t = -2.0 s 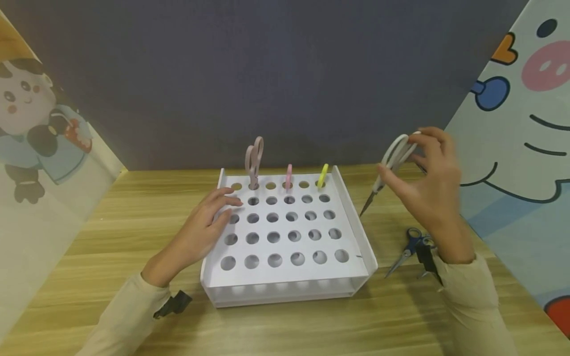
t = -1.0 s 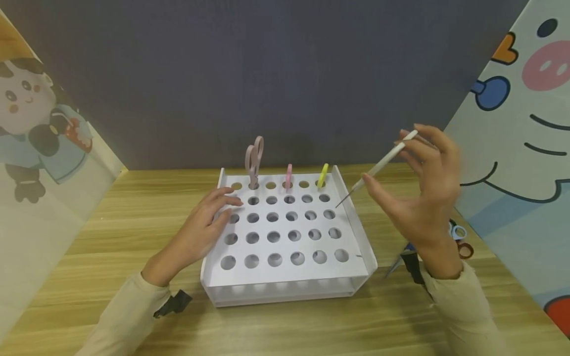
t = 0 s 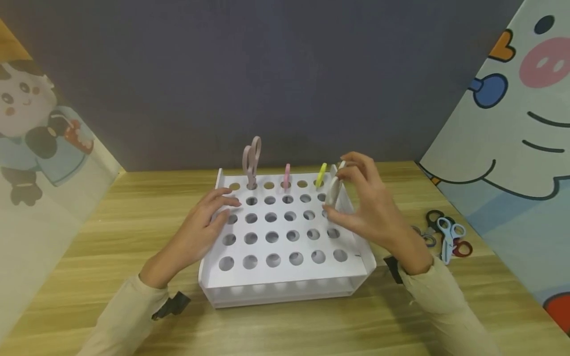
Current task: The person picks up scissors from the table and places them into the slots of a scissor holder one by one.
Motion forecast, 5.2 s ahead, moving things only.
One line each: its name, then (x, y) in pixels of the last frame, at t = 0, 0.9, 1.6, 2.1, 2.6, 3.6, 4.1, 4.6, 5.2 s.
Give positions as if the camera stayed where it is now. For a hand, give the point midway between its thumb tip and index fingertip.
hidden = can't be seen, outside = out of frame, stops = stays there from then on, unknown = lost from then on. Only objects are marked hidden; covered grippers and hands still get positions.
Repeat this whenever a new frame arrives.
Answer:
dark blue scissors: (425, 238) (425, 238) (425, 238) (425, 238) (407, 247) (411, 259) (411, 250) (414, 235) (404, 227)
right hand: (336, 192) (332, 192) (376, 175) (404, 195) (417, 230) (416, 237) (416, 225) (424, 214) (421, 207)

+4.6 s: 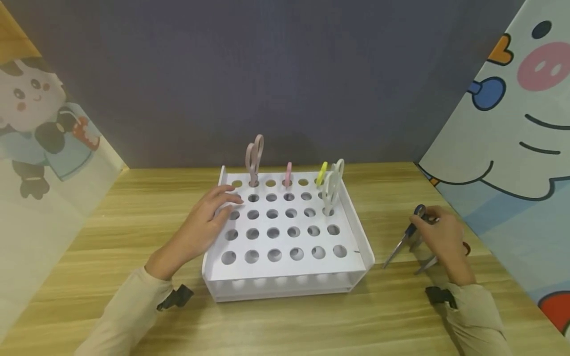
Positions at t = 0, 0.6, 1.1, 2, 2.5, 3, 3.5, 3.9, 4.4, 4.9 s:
dark blue scissors: (411, 229) (403, 221) (399, 220) (397, 198) (331, 188) (283, 186) (286, 198) (289, 204) stops
right hand: (423, 213) (419, 206) (426, 199) (427, 183) (349, 177) (285, 188) (280, 202) (284, 198) (289, 202) (308, 217)

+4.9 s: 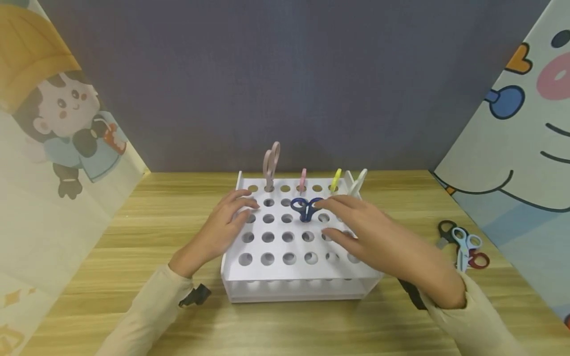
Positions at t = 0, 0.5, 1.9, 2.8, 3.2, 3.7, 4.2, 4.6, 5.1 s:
light blue scissors: (464, 248) (464, 248) hidden (453, 252) (457, 259) (444, 253) (427, 245) (427, 229) (421, 219)
right hand: (322, 219) (348, 236) (438, 218) (453, 248) (449, 248) (439, 236) (421, 222) (425, 216) (428, 209)

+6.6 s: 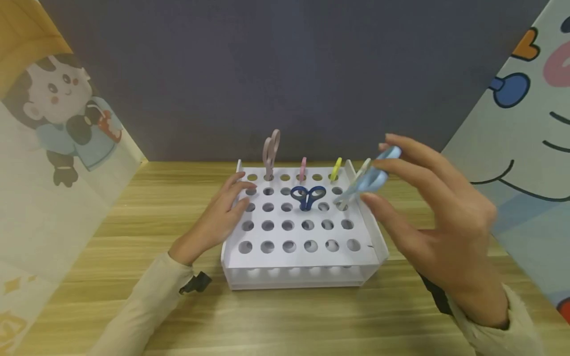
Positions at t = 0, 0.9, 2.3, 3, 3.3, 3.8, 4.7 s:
light blue scissors: (367, 179) (269, 182) (267, 203) stops
red-handled scissors: (456, 260) (456, 260) (456, 260) (456, 260) (456, 260) (456, 260) (449, 248)
right hand: (379, 181) (264, 183) (272, 212) (356, 222) (392, 212) (436, 206) (458, 240)

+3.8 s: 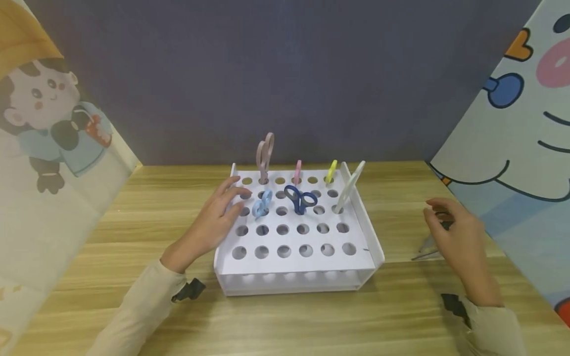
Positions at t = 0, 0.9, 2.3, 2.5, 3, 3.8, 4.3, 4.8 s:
red-handled scissors: (436, 253) (446, 251) (447, 254) (446, 251) (442, 238) (433, 192) (420, 179) (397, 201)
right hand: (432, 208) (455, 241) (467, 249) (465, 247) (465, 231) (454, 175) (447, 154) (418, 177)

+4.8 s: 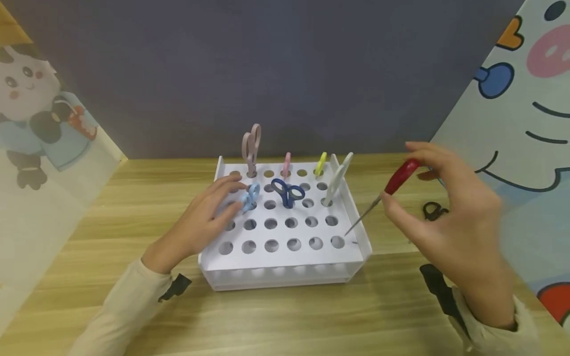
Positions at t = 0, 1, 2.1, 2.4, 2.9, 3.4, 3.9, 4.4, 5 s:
red-handled scissors: (383, 196) (343, 228) (338, 227) stops
black-handled scissors: (432, 213) (432, 213) (432, 213) (432, 213) (432, 213) (428, 220) (428, 222) (426, 226) (420, 216)
right hand: (403, 172) (344, 226) (359, 216) (376, 205) (405, 189) (434, 195) (436, 208) (430, 217) (425, 205)

